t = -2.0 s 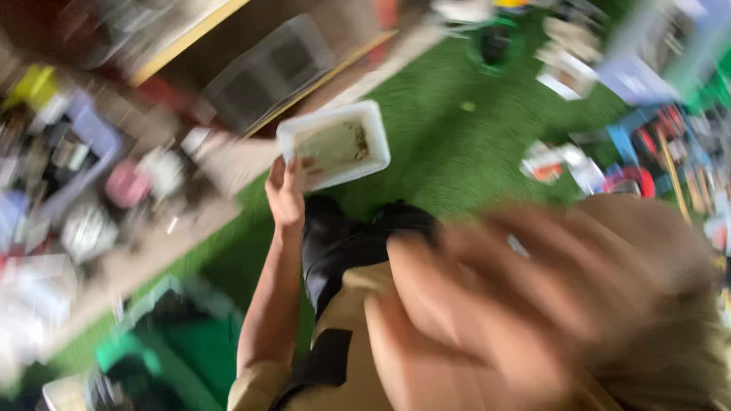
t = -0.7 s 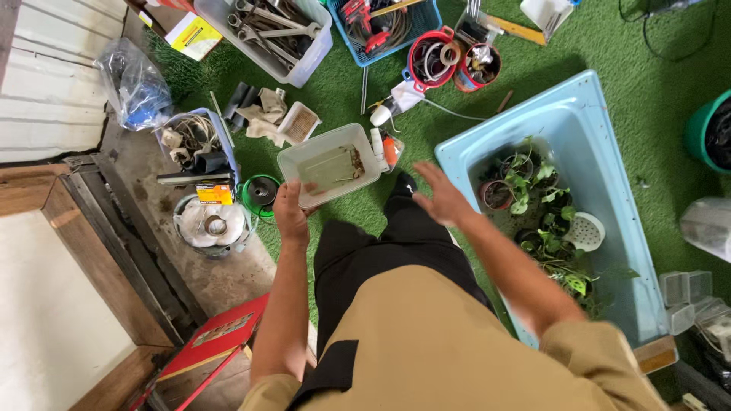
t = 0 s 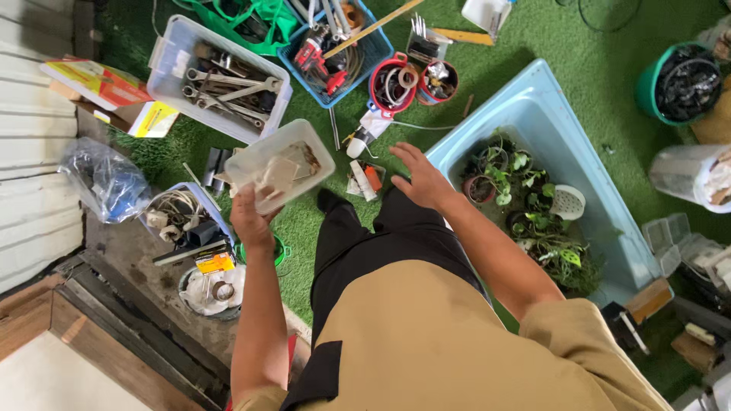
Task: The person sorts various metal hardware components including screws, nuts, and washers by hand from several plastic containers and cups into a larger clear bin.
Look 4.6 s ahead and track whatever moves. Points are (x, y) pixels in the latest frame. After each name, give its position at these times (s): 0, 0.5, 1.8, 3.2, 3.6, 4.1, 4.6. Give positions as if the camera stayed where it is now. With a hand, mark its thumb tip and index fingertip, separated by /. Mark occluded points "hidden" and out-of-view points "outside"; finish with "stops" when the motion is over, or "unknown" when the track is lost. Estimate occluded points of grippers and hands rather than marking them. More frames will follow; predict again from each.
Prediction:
clear plastic tub of screws and washers: (280, 167) (359, 112) outside (425, 32) (355, 184) (369, 317) (359, 410)
blue divided box with white hinged lid: hidden hidden outside (525, 12) (392, 212) (343, 302) outside
left hand: (247, 190)/(256, 185) (323, 122)/(329, 119) outside (404, 60)/(397, 49) (355, 230)/(338, 208) (357, 336)/(351, 310) outside
right hand: (395, 180)/(391, 148) (451, 137)/(450, 118) (494, 26)/(497, 33) outside (405, 150)/(403, 155) (345, 237)/(352, 234) (363, 391)/(362, 382)

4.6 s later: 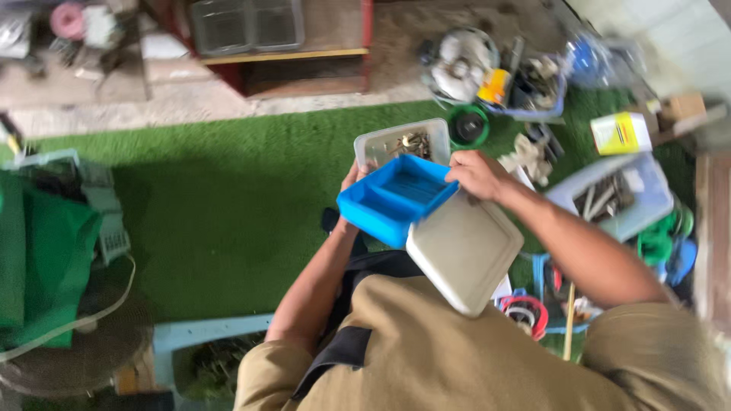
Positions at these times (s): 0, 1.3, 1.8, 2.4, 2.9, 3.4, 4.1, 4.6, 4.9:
clear plastic tub of screws and washers: (402, 144) (197, 74) (96, 135) outside outside outside outside outside outside
blue divided box with white hinged lid: (395, 199) (268, 8) (149, 41) outside outside outside outside outside outside
left hand: (367, 165)/(374, 155) (176, 102)/(190, 98) (90, 167)/(101, 160) outside outside outside outside outside outside
right hand: (450, 174)/(454, 178) outside/(310, 3) (168, 3)/(172, 1) outside outside outside outside outside outside

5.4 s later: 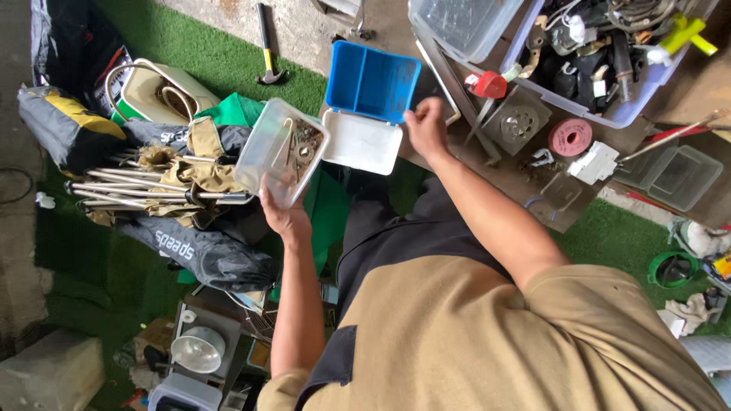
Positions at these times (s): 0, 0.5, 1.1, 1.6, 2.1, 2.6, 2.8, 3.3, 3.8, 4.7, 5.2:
clear plastic tub of screws and washers: (282, 152) (410, 135) (467, 158) (450, 168) (376, 191) (343, 202) (350, 186) (385, 158) (393, 148) (393, 155) (390, 168)
long grey metal bar: (459, 97) (459, 97) (459, 97) (459, 97) (434, 83) (429, 96) stops
left hand: (263, 192)/(268, 174) (378, 151)/(384, 142) (437, 170)/(440, 162) (418, 185)/(422, 175) (351, 212)/(351, 196) (317, 222)/(312, 205) (321, 207)/(317, 188) (352, 171)/(344, 150) (362, 163)/(351, 147) (360, 168)/(348, 149) (358, 177)/(348, 157)
right hand: (404, 115)/(415, 111) (532, 173)/(536, 168) (543, 158)/(545, 149) (524, 176)/(532, 174) (442, 131)/(447, 130) (371, 86)/(373, 81) (390, 150)/(389, 146) (390, 169)/(378, 146) (399, 152)/(397, 145) (412, 151)/(406, 147) (407, 163)/(405, 154)

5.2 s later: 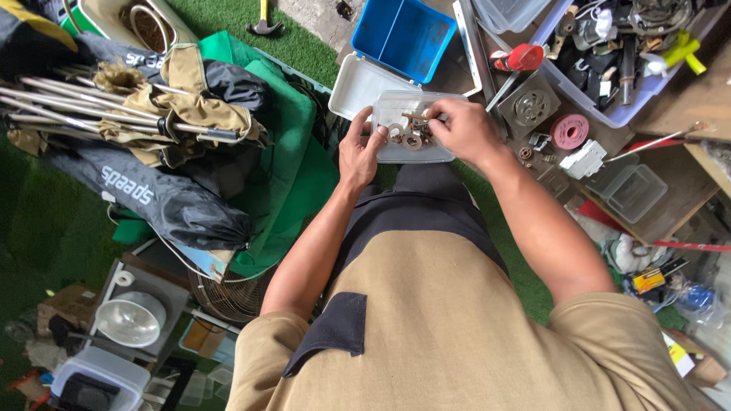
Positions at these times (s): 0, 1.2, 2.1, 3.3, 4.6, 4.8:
clear plastic tub of screws and washers: (416, 127) (425, 148) (411, 113) (355, 105) (397, 122) (399, 125)
left hand: (384, 129)/(371, 109) (392, 142)/(387, 122) (379, 116)/(368, 100) (325, 126)/(326, 121) (360, 134)/(345, 113) (368, 135)/(347, 114)
right hand: (432, 125)/(432, 116) (425, 151)/(424, 146) (406, 119)/(407, 113) (420, 35)/(419, 33) (417, 106)/(421, 113) (412, 104)/(418, 106)

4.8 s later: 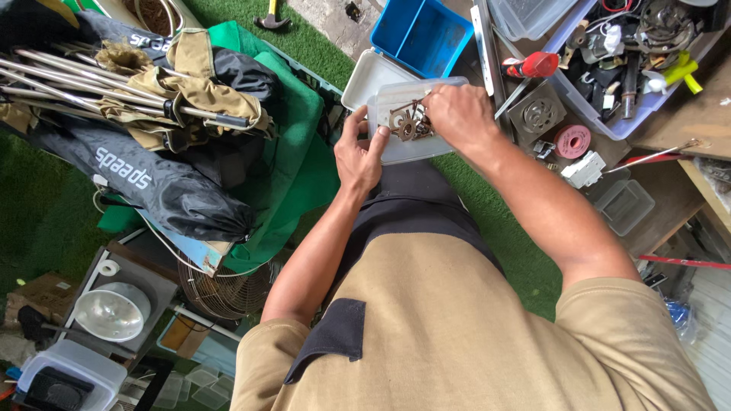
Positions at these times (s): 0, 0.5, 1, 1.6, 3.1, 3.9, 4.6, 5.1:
clear plastic tub of screws and washers: (416, 120) (413, 107) (416, 95) (408, 101) (418, 91) (347, 111) (365, 101) (400, 108)
left hand: (385, 128)/(364, 106) (377, 114)/(362, 96) (381, 104)/(364, 86) (370, 110)/(359, 96) (394, 114)/(364, 93) (329, 139)/(316, 134) (340, 130)/(324, 118) (371, 132)/(346, 109)
right hand: (428, 102)/(433, 104) (444, 92)/(445, 88) (443, 88)/(447, 86) (454, 85)/(455, 78) (427, 85)/(434, 84) (405, 34)/(404, 34) (442, 50)/(440, 46) (396, 105)/(398, 98)

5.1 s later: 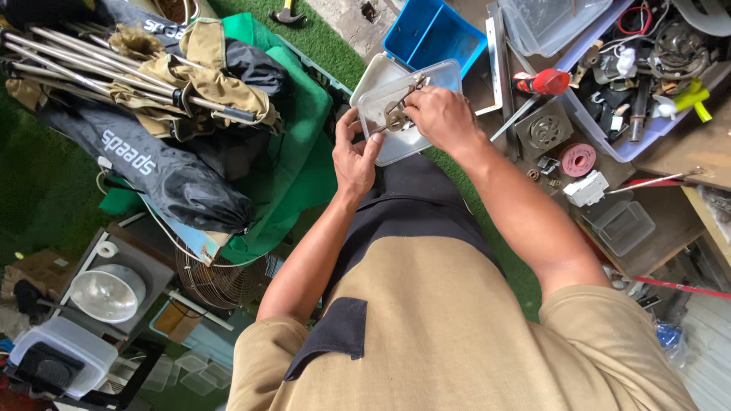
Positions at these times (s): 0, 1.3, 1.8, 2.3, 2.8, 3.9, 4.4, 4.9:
clear plastic tub of screws and washers: (409, 112) (366, 108) (405, 110) (407, 118) (356, 110) (387, 121) (388, 119) (351, 115)
left hand: (378, 134)/(355, 108) (342, 137)/(327, 125) (378, 131)/(352, 106) (383, 139)/(356, 114) (332, 138)/(316, 129) (361, 143)/(335, 121) (361, 138)/(338, 119) (326, 142)/(315, 133)
right hand: (405, 109)/(408, 101) (428, 48)/(429, 44) (411, 122)/(411, 109) (412, 119)/(413, 108) (427, 44)/(427, 47) (394, 132)/(391, 120) (401, 116)/(404, 113) (422, 42)/(422, 46)

